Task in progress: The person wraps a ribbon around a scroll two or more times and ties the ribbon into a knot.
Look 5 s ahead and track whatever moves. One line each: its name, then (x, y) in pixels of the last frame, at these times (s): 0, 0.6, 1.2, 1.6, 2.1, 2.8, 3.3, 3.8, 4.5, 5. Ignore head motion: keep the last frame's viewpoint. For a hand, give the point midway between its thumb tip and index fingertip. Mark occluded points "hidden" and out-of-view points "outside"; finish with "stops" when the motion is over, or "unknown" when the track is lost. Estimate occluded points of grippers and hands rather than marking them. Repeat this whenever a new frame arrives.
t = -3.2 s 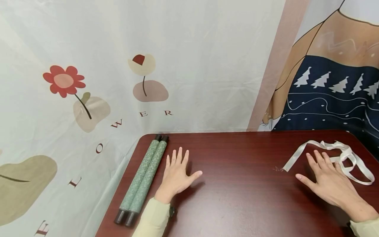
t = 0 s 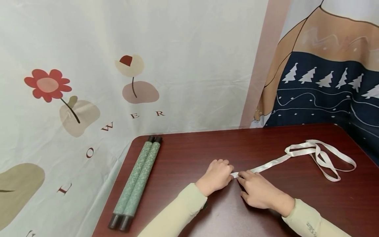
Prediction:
white satin ribbon: (314, 150) (313, 150) (314, 151) (314, 152) (314, 154) (314, 157) (310, 171) stops
left hand: (227, 176) (221, 184) (205, 184) (192, 183) (179, 181) (166, 178) (157, 177) (155, 178) (151, 179) (151, 178)
right hand: (234, 185) (239, 181) (259, 174) (272, 173) (287, 172) (305, 173) (318, 172) (325, 173) (327, 173) (329, 174)

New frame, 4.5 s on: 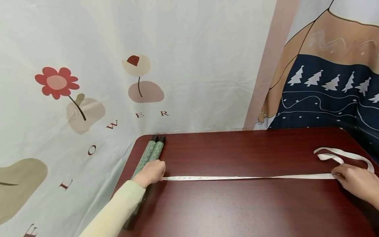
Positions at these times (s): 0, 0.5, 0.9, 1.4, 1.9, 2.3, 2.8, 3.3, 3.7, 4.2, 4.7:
green patterned scroll: (144, 164) (144, 164) (144, 164) (144, 179) (143, 179) (142, 179) (141, 177) (151, 171) (166, 168) (183, 165) (205, 164)
left hand: (154, 178) (154, 176) (152, 152) (148, 156) (143, 162) (142, 161) (140, 158) (148, 151) (163, 149) (180, 148) (200, 144)

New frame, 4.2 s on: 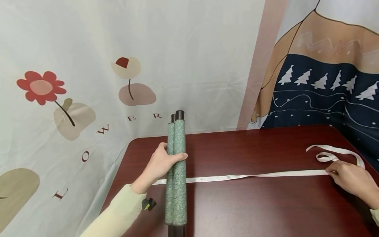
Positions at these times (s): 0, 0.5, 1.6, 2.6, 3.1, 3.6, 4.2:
green patterned scroll: (177, 169) (200, 166) (227, 176) (240, 183) stops
white satin ribbon: (309, 172) (307, 173) (291, 176) (288, 176) stops
left hand: (173, 151) (194, 146) (219, 156) (230, 161) (232, 162) (225, 171) (209, 180)
right hand: (326, 175) (322, 175) (301, 178) (297, 178) stops

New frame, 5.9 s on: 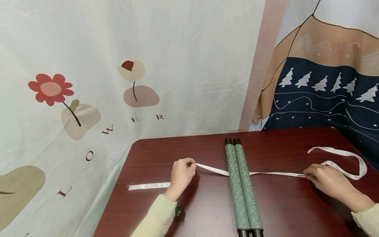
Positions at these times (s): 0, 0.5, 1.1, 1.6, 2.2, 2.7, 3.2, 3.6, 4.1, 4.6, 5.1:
white satin ribbon: (268, 173) (259, 174) (254, 174) (253, 173) (253, 173) (253, 173) (252, 174) (252, 172) (252, 171) (252, 170) (252, 167)
left hand: (189, 164) (178, 162) (163, 161) (156, 165) (184, 169) (193, 174) (187, 177) (192, 172) (206, 157) (227, 154) (242, 156)
right hand: (301, 177) (304, 178) (306, 177) (306, 176) (300, 175) (282, 177) (284, 177) (283, 170) (279, 161) (272, 155) (262, 149)

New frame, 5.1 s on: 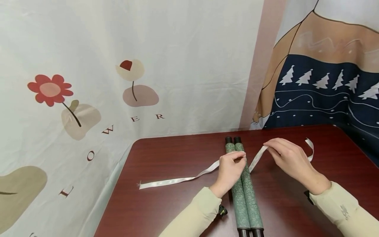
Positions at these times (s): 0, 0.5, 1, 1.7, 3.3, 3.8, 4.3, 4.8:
white satin ribbon: (252, 167) (249, 156) (244, 152) (244, 157) (247, 158) stops
left hand: (242, 155) (252, 159) (249, 160) (243, 157) (238, 155) stops
right hand: (262, 148) (244, 144) (235, 140) (239, 159) (277, 163) (300, 163) (327, 162) (324, 155)

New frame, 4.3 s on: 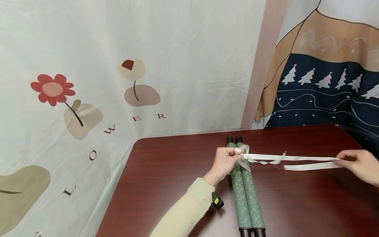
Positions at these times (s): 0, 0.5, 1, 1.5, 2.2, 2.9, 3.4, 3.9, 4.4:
left hand: (240, 154) (241, 153) (243, 154) (243, 152) (242, 151) (236, 154) (239, 175) stops
right hand: (329, 162) (327, 154) (271, 162) (248, 165) (241, 163) (243, 163) (245, 165) (245, 166) (243, 170)

